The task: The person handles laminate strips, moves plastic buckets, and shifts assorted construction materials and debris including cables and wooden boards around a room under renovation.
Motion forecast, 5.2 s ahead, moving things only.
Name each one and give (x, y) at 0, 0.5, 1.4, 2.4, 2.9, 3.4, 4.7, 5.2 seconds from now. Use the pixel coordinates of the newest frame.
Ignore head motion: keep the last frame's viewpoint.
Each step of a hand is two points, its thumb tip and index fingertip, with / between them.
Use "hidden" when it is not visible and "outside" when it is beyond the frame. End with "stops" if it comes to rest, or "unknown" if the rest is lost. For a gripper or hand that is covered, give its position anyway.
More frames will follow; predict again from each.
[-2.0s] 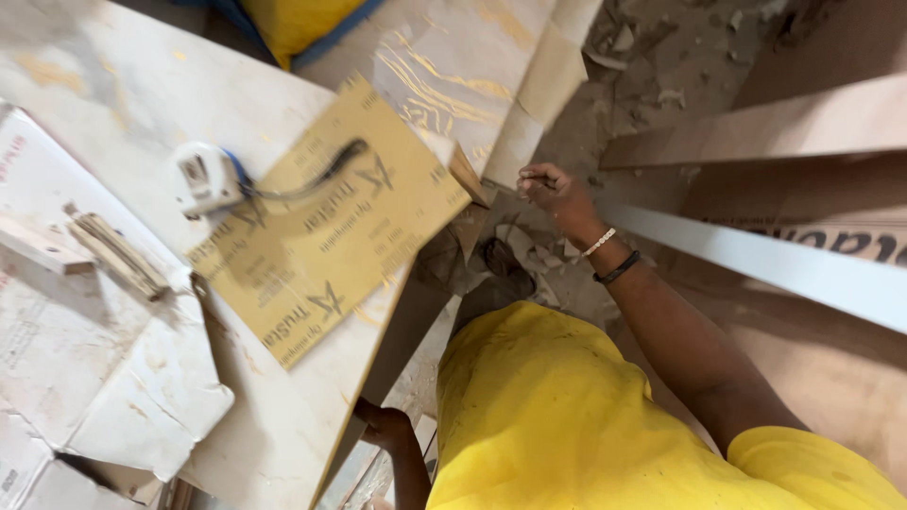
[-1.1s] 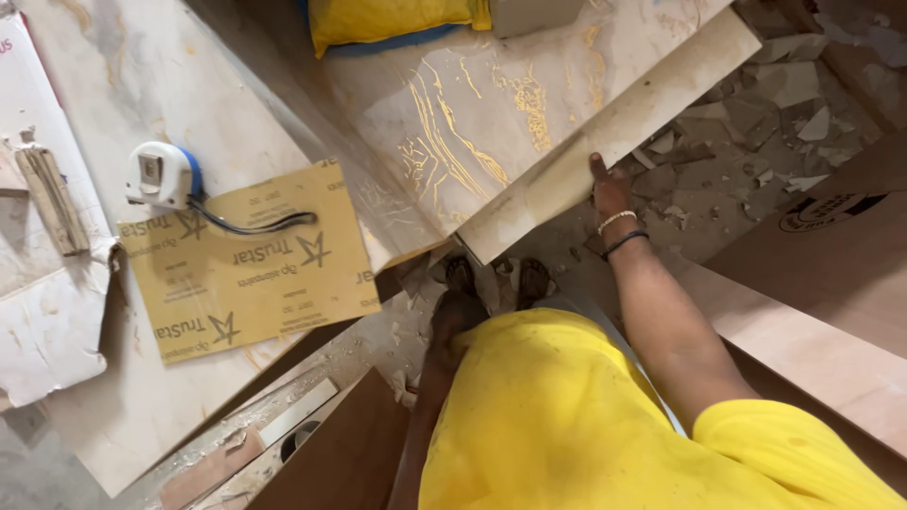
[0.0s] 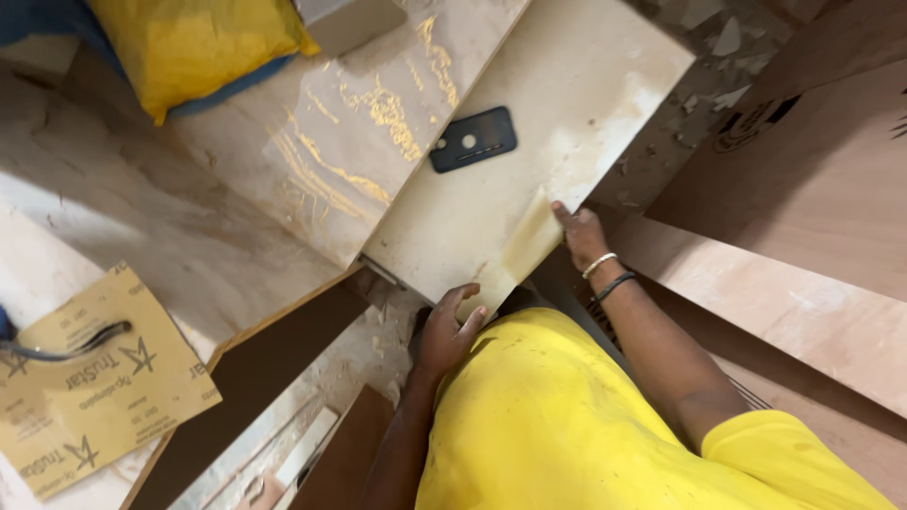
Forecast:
cream laminate drawer: (531, 156) (484, 128) hidden hidden hidden hidden hidden hidden
blue plastic sheet: (227, 88) (227, 88) (227, 88) outside outside outside outside outside
left hand: (484, 308)/(475, 285) (459, 265)/(450, 244) (511, 28)/(514, 11) outside outside outside outside outside
right hand: (556, 203)/(555, 213) (477, 152)/(479, 165) (605, 42)/(596, 36) outside outside outside outside outside

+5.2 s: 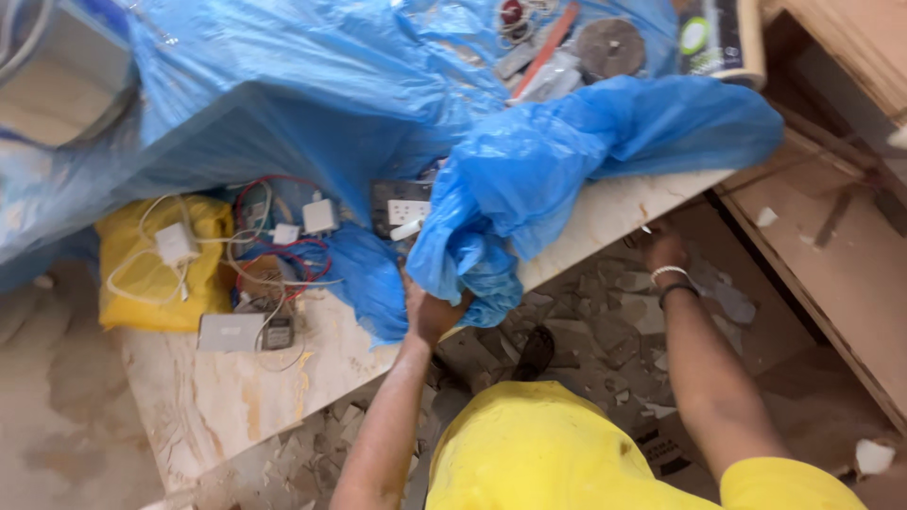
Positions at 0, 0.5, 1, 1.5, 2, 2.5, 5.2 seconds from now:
blue plastic sheet: (517, 177) (494, 189) (476, 206) (490, 218) (506, 236) (378, 328) hidden
black and white socket board: (405, 210) (405, 210) (405, 210) (422, 209) (455, 145) (440, 213) hidden
left hand: (477, 289)/(447, 243) (482, 284)/(448, 237) (499, 328)/(470, 278) (433, 336)/(387, 284) (431, 333)/(385, 285) (387, 344)/(372, 308) outside
right hand: (637, 227)/(643, 221) (603, 344)/(618, 331) (421, 227)/(415, 193) (455, 235)/(446, 201) (497, 166)/(496, 162) (480, 233)/(474, 214) outside

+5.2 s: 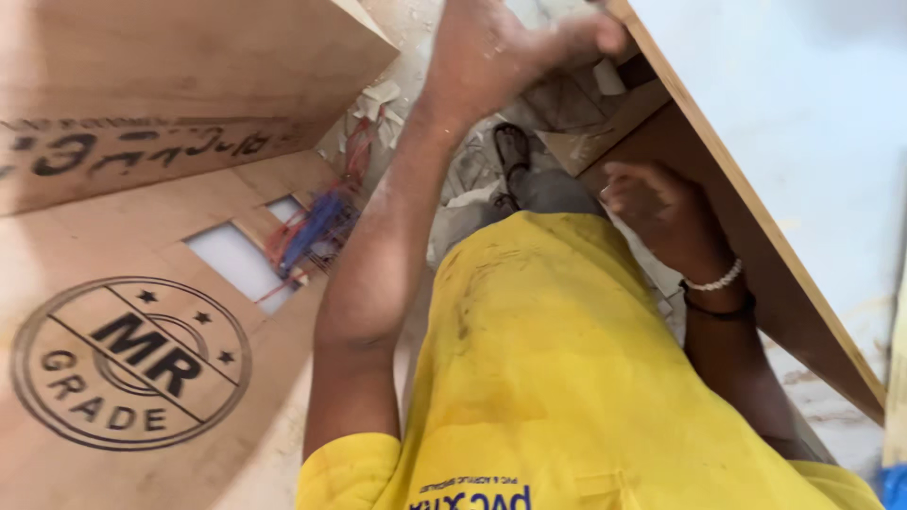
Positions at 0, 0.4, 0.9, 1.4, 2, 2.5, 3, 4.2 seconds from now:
left hand: (615, 48)/(593, 17) outside outside outside outside outside outside outside
right hand: (610, 210)/(608, 176) (452, 122)/(450, 116) outside outside unknown

